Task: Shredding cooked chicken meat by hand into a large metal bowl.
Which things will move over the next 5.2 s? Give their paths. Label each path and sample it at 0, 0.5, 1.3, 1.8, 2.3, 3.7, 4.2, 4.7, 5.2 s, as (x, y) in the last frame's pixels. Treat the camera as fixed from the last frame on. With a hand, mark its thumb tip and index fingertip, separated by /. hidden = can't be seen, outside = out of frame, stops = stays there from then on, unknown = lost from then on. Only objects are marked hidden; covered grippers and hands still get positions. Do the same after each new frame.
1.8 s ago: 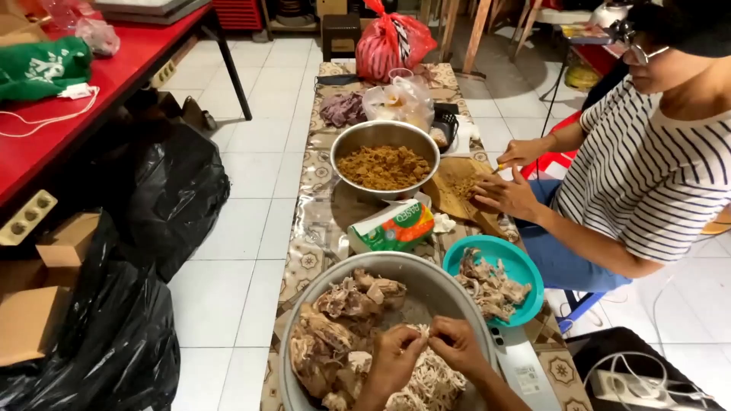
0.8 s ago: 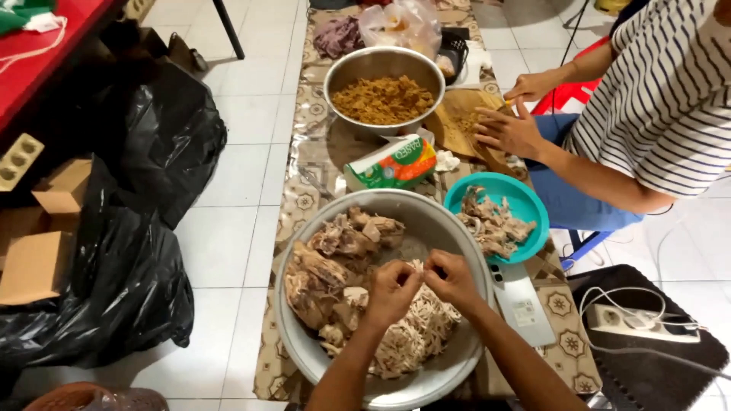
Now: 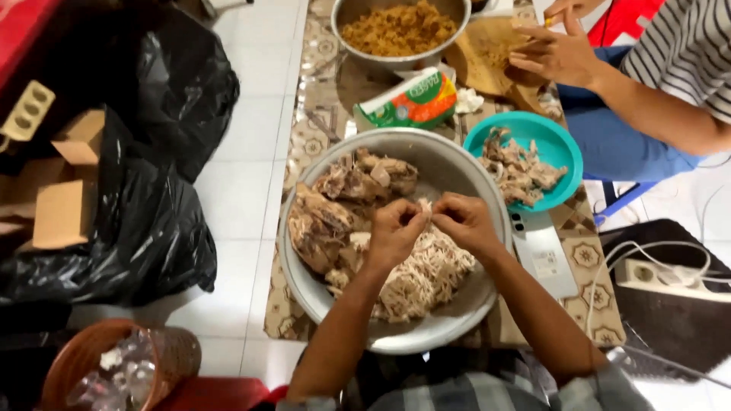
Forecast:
left hand: (426, 214)/(423, 217) (418, 216)/(419, 217) (468, 356)/(460, 316) unknown
right hand: (437, 214)/(436, 217) (446, 213)/(444, 217) (473, 267)/(473, 267) (566, 284)/(549, 251) (538, 39)/(497, 56) (424, 236)/(421, 228) (426, 220)/(420, 209) (430, 211)/(428, 207) (431, 214)/(427, 215)

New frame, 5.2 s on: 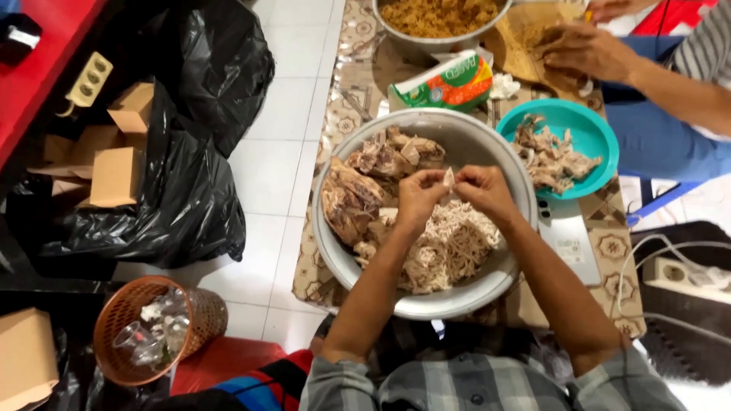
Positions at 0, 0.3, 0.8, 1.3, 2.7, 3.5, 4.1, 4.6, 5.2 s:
small piece of cooked white chicken meat: (449, 179) (449, 183) (442, 176) (429, 175) (453, 187) (453, 185) (448, 183) (445, 185) (443, 188)
left hand: (451, 186)/(447, 174) (451, 190)/(451, 186) (445, 180)/(440, 176) (430, 167)/(429, 168) (453, 191)/(455, 190) (456, 186)/(456, 186) (451, 190)/(452, 190) (446, 190)/(449, 190) (445, 195)/(447, 194)
right hand: (456, 188)/(452, 189) (459, 189)/(455, 191) (462, 184)/(458, 183) (463, 185)/(461, 187) (458, 186)/(455, 190) (462, 190)/(462, 190) (454, 190)/(453, 192) (461, 190)/(457, 189) (480, 190)/(484, 194)

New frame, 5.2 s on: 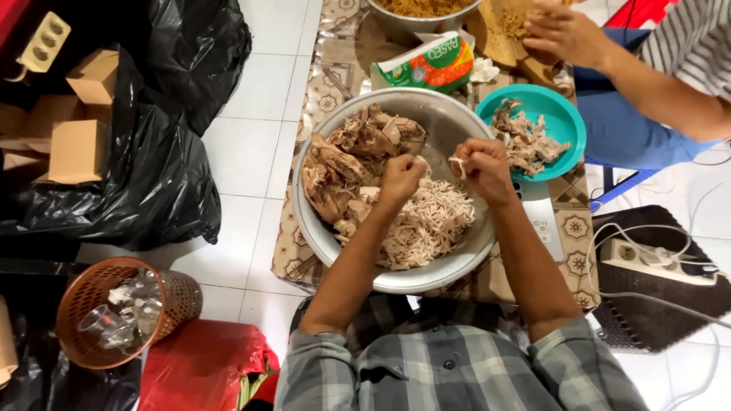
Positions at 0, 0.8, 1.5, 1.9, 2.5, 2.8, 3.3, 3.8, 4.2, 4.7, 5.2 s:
small piece of cooked white chicken meat: (423, 164) (427, 158) (434, 143) (428, 147) (430, 147) (430, 154) (434, 149) (438, 143) (434, 145) stops
left hand: (424, 171)/(426, 171) (421, 154)/(425, 167) (426, 143)/(430, 145) (426, 142)/(428, 141) (430, 147)/(432, 155) (426, 158)/(423, 165) (426, 157)/(424, 165) (440, 153)/(440, 157) stops
right hand: (459, 165)/(463, 168) (434, 157)/(435, 153) (441, 150)/(442, 143) (444, 151)/(445, 137) (432, 155)/(432, 152) (439, 158)/(439, 165) (444, 153)/(441, 151) (442, 149)/(443, 146) (439, 157)/(437, 153) (436, 163)/(432, 160) (441, 159)/(438, 159)

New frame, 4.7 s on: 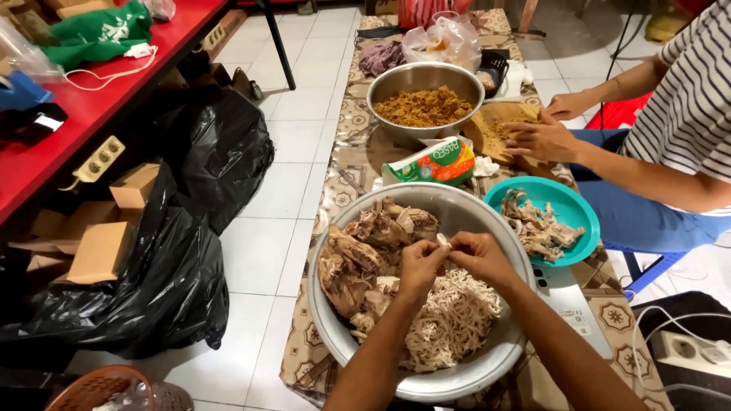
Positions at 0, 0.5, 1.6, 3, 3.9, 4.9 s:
left hand: (450, 247)/(447, 252) (447, 249)/(447, 248) (453, 254)/(450, 252) (447, 252)/(443, 251) (448, 238)/(445, 239) (428, 244)/(431, 247)
right hand: (446, 258)/(442, 254) (451, 253)/(448, 253) (456, 252)/(455, 257) (472, 240)/(468, 243) (452, 243)/(450, 243) (459, 239)/(456, 244)

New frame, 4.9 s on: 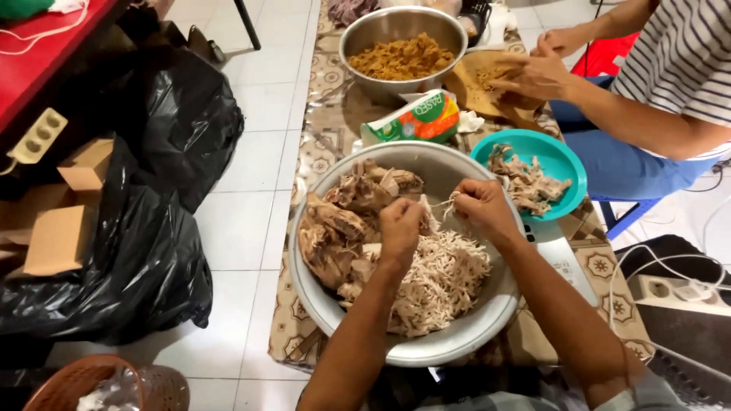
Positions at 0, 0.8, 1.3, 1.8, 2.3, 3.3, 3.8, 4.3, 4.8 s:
small piece of cooked white chicken meat: (426, 211) (446, 213) (442, 209) (452, 211) (437, 217) (446, 212) (441, 211) (437, 212) (445, 207)
left hand: (422, 209)/(426, 213) (438, 213)/(440, 216) (438, 210)/(440, 212) (450, 216)/(450, 220) (438, 216)/(440, 219) (443, 208)/(442, 209) (446, 214)/(445, 218) (428, 214)/(430, 217) (447, 213)/(449, 216)
right hand: (456, 202)/(454, 208) (455, 211)/(450, 213) (463, 207)/(461, 214) (461, 214)/(458, 217) (456, 250)/(462, 212) (459, 213)/(459, 209) (450, 218)/(448, 216) (460, 215)/(458, 218) (450, 215)/(449, 219)

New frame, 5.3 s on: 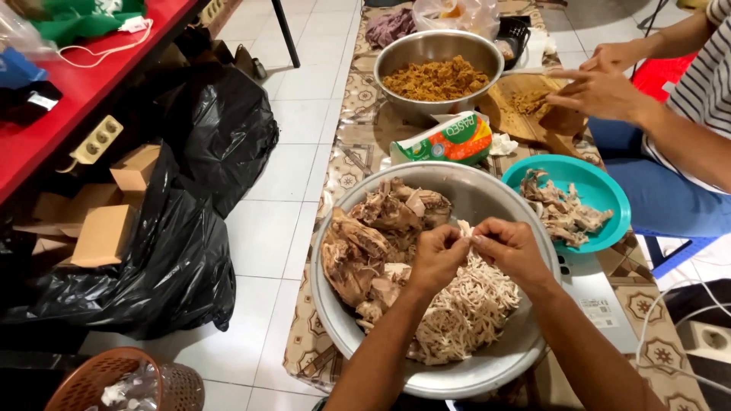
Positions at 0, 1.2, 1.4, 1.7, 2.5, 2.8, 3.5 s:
small piece of cooked white chicken meat: (465, 232) (468, 231) (465, 234) (458, 223) (451, 225) (467, 230) (468, 224)
left hand: (469, 241)/(469, 245) (460, 238)/(461, 243) (451, 235)/(454, 238) (454, 229)/(455, 233) (448, 226)/(451, 233) (468, 234)/(468, 238) (469, 231)/(468, 233)
right hand: (472, 239)/(470, 241) (474, 243)/(472, 243) (479, 243)/(480, 246) (491, 233)/(488, 235) (482, 236)/(485, 227) (472, 241)/(469, 241) (477, 234)/(475, 238)

